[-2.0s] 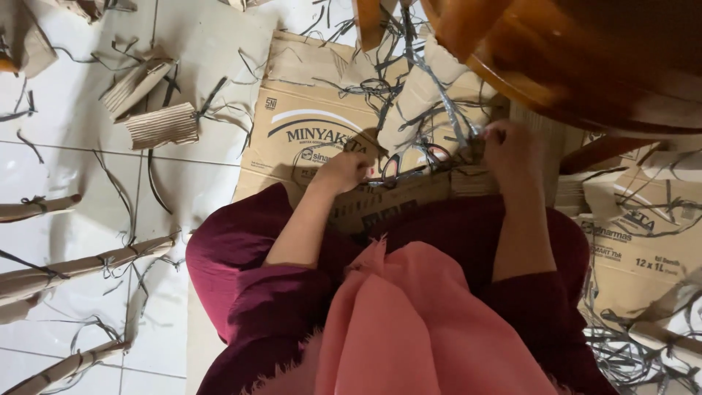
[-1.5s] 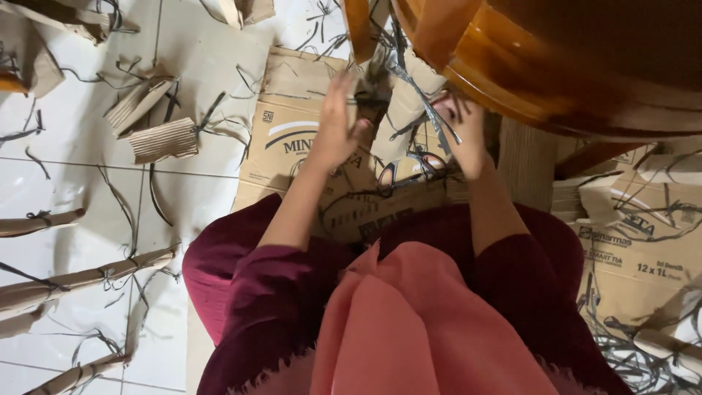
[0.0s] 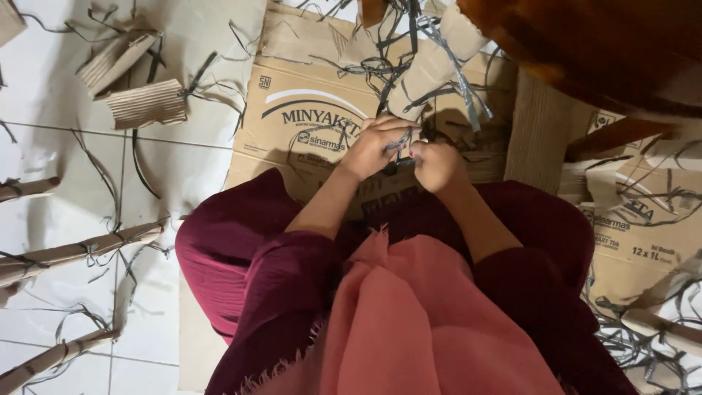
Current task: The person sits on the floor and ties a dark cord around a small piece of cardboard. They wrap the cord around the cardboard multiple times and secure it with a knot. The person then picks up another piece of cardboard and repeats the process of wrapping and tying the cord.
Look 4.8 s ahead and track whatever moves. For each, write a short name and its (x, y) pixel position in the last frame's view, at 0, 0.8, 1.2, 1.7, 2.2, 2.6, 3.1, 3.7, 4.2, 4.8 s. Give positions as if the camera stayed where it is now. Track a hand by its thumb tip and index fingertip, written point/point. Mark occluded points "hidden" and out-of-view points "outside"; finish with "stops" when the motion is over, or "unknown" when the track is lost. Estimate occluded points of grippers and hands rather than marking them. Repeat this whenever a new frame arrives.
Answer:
short dark plastic cord: (410, 140) (401, 132) (403, 127) (407, 130) (396, 131) (399, 131) (394, 130) (398, 132) (395, 126) (397, 126)
left hand: (406, 147)/(411, 138) (397, 132)/(392, 130) (395, 124)/(388, 114) (395, 133)/(384, 105) (393, 131)/(383, 99) (390, 125)/(380, 97) (390, 133)/(383, 110) (390, 133)/(385, 108) (394, 140)/(383, 112) (398, 144)/(386, 116)
right hand: (420, 159)/(418, 158) (401, 138)/(409, 122) (409, 135)/(405, 130) (407, 135)/(414, 123) (402, 129)/(400, 124) (409, 142)/(405, 137) (401, 132)/(399, 129) (401, 138)/(399, 133) (398, 135)/(403, 128) (392, 133)/(404, 124)

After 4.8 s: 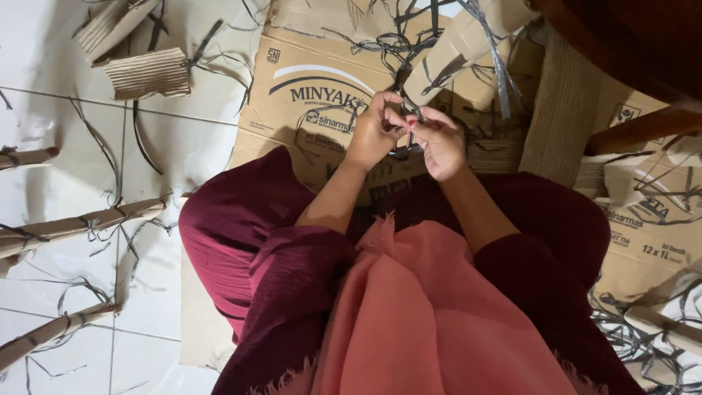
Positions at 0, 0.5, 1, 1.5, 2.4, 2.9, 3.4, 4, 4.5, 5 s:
right hand: (407, 120)/(419, 110) (425, 119)/(426, 116) (434, 117)/(435, 116) (421, 123)/(430, 117) (419, 120)/(422, 119) (414, 121)/(426, 117) (426, 123)/(428, 122) (429, 126)/(439, 111) (429, 121)/(427, 115) (423, 134)/(421, 134)

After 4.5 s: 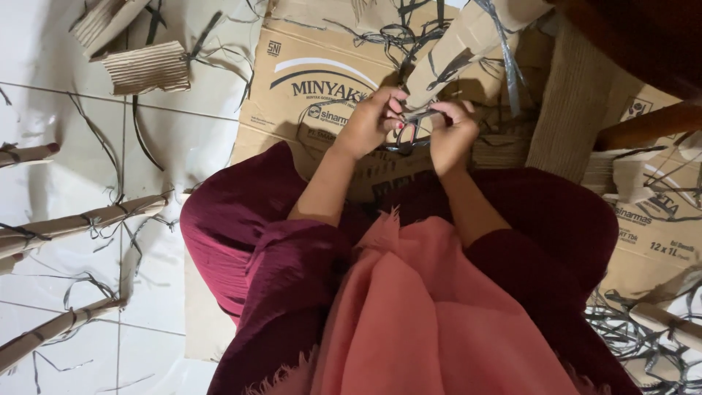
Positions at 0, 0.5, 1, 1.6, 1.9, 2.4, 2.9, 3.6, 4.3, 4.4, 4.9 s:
short dark plastic cord: (417, 114) (422, 107) (412, 111) (408, 111) (408, 113) (403, 112) (416, 98) (427, 102) (424, 110) (424, 110) (418, 111)
left hand: (403, 124)/(404, 97) (406, 117)/(404, 93) (412, 116)/(412, 91) (402, 122)/(409, 77) (412, 125)/(406, 105) (395, 118)/(399, 131) (374, 97)/(379, 98) (414, 98)/(411, 106) (420, 101)/(415, 98) stops
right hand: (434, 114)/(432, 107) (428, 127)/(426, 127) (408, 119)/(403, 130) (417, 114)/(409, 113) (415, 120)/(414, 121) (409, 123)/(406, 123) (452, 100)/(445, 101) (450, 106)/(441, 106) (419, 133)/(421, 128) (418, 133)/(418, 129) (424, 105)/(425, 99)

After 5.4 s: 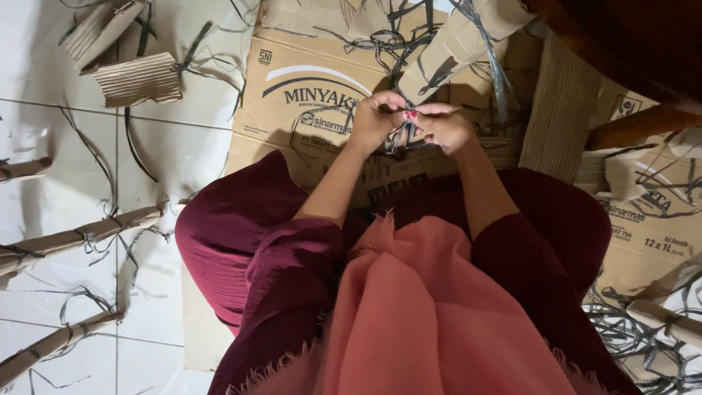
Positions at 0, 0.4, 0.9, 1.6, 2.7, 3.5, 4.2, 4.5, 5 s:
short dark plastic cord: (408, 116) (410, 114) (407, 109) (408, 106) (414, 103) (423, 106) (411, 105) stops
long dark plastic cord: hidden hidden hidden hidden hidden hidden (430, 137) (458, 144) (445, 138)
left hand: (409, 112)/(404, 103) (411, 113)/(409, 105) (405, 113)/(401, 114) (404, 113)/(399, 113) (397, 104)/(396, 99) (400, 159)/(405, 134) (410, 151)/(415, 120) (442, 161)/(436, 162) (388, 163)/(381, 171)
right hand: (408, 116)/(412, 111) (410, 117)/(412, 110) (401, 114)/(406, 110) (411, 109)/(418, 103) (434, 109)/(436, 104) (445, 130)/(448, 122) (453, 128)/(445, 129) (487, 132)/(485, 124) (494, 139)/(487, 138)

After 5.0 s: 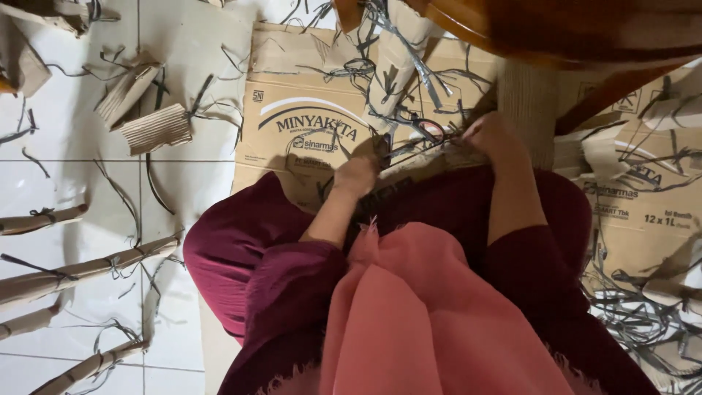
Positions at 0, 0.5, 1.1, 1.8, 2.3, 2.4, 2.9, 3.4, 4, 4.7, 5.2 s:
long dark plastic cord: (422, 144) (418, 141) (438, 135) (438, 152) (462, 173) (462, 179) (466, 179) (456, 146) (469, 137) (459, 139) (455, 138)
left hand: (373, 173)/(369, 182) (389, 159)/(382, 141) (399, 164)/(405, 155) (413, 193)/(421, 182) (444, 216)/(443, 210) (442, 220)/(440, 224) (457, 215)/(455, 186) (472, 214)/(467, 199) (472, 195)/(470, 173) (409, 175)/(401, 165) (399, 159)/(397, 155)
right hand: (467, 139)/(462, 138) (449, 113)/(453, 102) (478, 95)/(472, 102) (506, 135)/(498, 139) (538, 155)/(554, 150) (530, 164)/(539, 178) (483, 186)/(494, 188) (470, 150)/(481, 143) (535, 114)/(533, 114) (509, 141)/(510, 144) (496, 150)/(496, 147)

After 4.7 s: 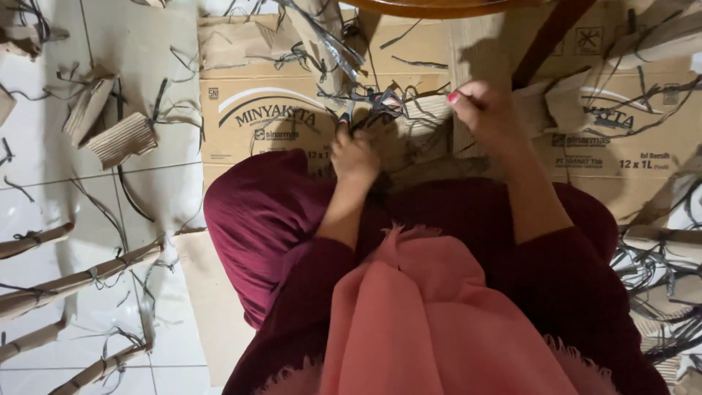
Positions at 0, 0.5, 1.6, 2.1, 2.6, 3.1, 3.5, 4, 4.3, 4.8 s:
long dark plastic cord: (406, 103) (407, 103) (426, 109) (359, 127) (316, 133) (316, 121) (327, 121) (376, 137) (370, 145) (368, 157)
black-handled scissors: (375, 103) (375, 103) (375, 103) (378, 99) (382, 95) (377, 45) (378, 53) (393, 99) (390, 111) (392, 126)
left hand: (369, 148)/(361, 139) (361, 133)/(359, 130) (420, 145)/(415, 161) (360, 121)/(369, 125) (307, 107)/(326, 117) (318, 102)/(325, 114) (322, 103)/(338, 117) (373, 102)/(361, 109) (357, 107)/(361, 105) (345, 123)/(361, 135)
right hand: (444, 97)/(449, 100) (441, 109)/(441, 106) (430, 74)/(453, 91) (373, 207)/(394, 200) (371, 124)/(384, 108) (368, 119)/(404, 82) (384, 96)/(393, 95) (399, 151)/(405, 144) (386, 148)/(402, 134) (382, 157)/(410, 87)

